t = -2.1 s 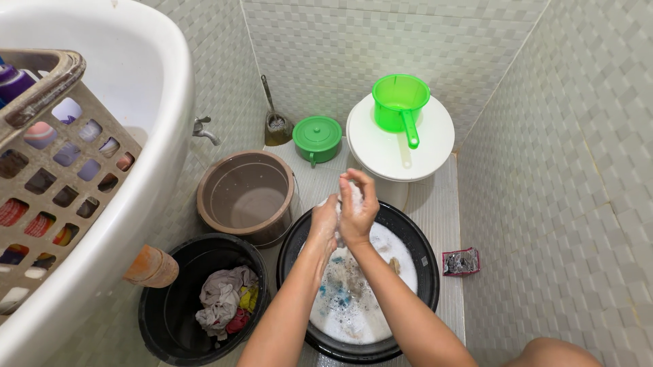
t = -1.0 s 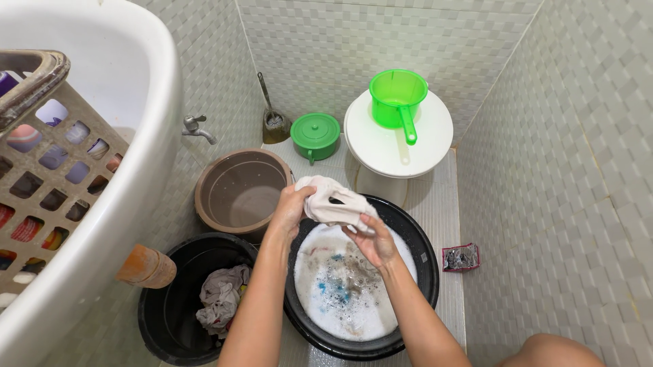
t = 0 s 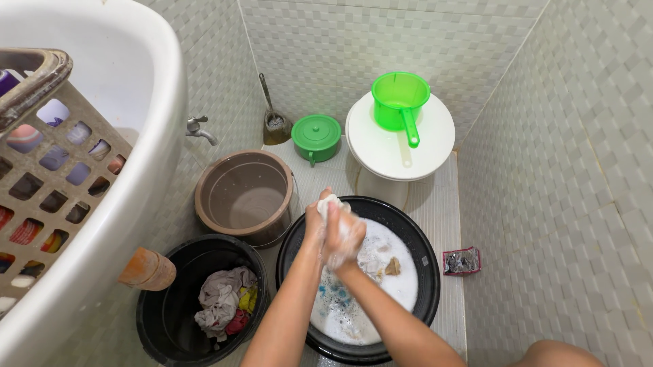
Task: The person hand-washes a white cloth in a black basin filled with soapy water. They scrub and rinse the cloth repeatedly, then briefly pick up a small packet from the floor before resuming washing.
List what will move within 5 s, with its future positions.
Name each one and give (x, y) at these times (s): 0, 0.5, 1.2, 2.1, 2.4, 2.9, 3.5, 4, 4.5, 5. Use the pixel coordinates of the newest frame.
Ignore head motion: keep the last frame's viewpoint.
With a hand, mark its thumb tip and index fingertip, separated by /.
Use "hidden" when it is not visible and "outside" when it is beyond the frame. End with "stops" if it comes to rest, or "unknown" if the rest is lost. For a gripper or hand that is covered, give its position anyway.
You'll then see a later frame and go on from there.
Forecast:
white cloth: (330, 212) (332, 205) (333, 215) (330, 208) (333, 198) (314, 207) (331, 220) (337, 201) (334, 212) (330, 204)
left hand: (328, 190)/(336, 207) (321, 186)/(322, 186) (317, 201)/(327, 202) (331, 198)/(341, 204) (306, 183)/(322, 185) (278, 179)/(286, 169) (322, 199)/(336, 204) (322, 192)/(328, 205) (329, 192)/(341, 197) (331, 201)/(324, 181)
right hand: (336, 200)/(335, 207) (358, 201)/(354, 193) (339, 211)/(332, 214) (338, 202)/(340, 214) (370, 167)/(362, 172) (355, 213)/(347, 209) (301, 233)/(320, 242) (311, 201)/(322, 201) (347, 191)/(334, 212) (352, 186)/(346, 191)

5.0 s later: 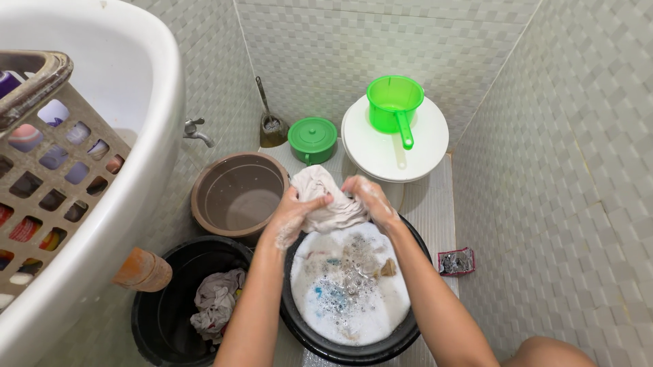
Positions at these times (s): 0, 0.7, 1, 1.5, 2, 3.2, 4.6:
white cloth: (326, 202) (335, 249) (344, 291) (346, 249) (348, 226) (338, 217) (323, 226)
left hand: (327, 199)/(321, 180) (316, 242)/(308, 245) (341, 311)/(325, 287) (315, 232)/(324, 238) (339, 218)/(348, 222) (332, 214)/(334, 207) (320, 209)/(335, 214)
right hand: (348, 184)/(342, 190) (359, 240)/(358, 236) (350, 299)/(355, 289) (369, 239)/(360, 240) (338, 209)/(342, 225) (344, 204)/(359, 195) (322, 221)/(333, 237)

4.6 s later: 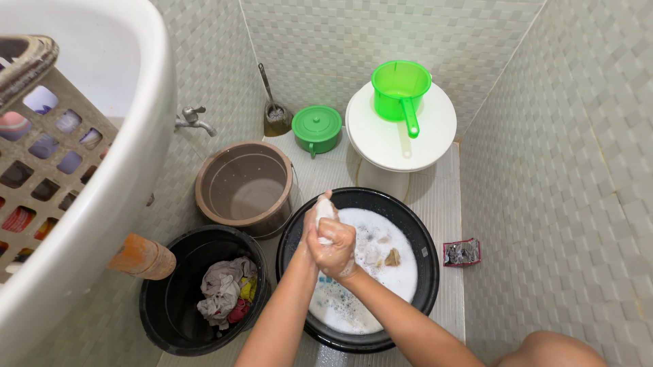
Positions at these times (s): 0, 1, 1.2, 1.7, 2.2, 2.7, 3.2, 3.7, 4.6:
white cloth: (325, 215) (339, 207) (341, 209) (342, 188) (344, 210) (339, 208) (335, 193) (341, 206) (346, 210)
left hand: (323, 197)/(338, 202) (339, 193)/(346, 198) (338, 192)/(348, 203) (308, 169)/(316, 160) (338, 191)/(344, 199) (337, 190)/(343, 198) (307, 162)/(328, 162) (340, 216)/(328, 188) (340, 204)/(348, 212)
right hand: (324, 210)/(335, 226) (342, 182)/(338, 197) (342, 188)/(341, 203) (386, 186)/(366, 173) (346, 178)/(345, 198) (339, 185)/(335, 192) (356, 170)/(349, 170) (347, 183)/(340, 182) (345, 198)/(352, 216)

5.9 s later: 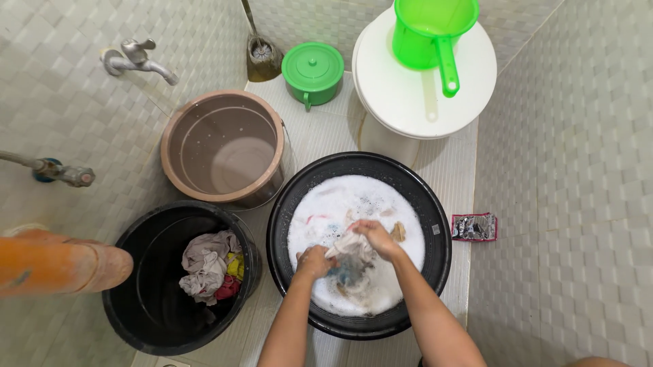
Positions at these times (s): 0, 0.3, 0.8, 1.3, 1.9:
white cloth: (350, 250) (369, 211) (346, 199) (357, 202) (363, 190)
left hand: (340, 265)/(336, 261) (363, 244)/(349, 220) (337, 180)/(348, 179) (345, 173)/(359, 178) (320, 176)/(334, 176)
right hand: (354, 230)/(348, 231) (388, 184)/(385, 181) (334, 220)/(360, 232) (358, 200)/(360, 212) (428, 153)/(416, 142)

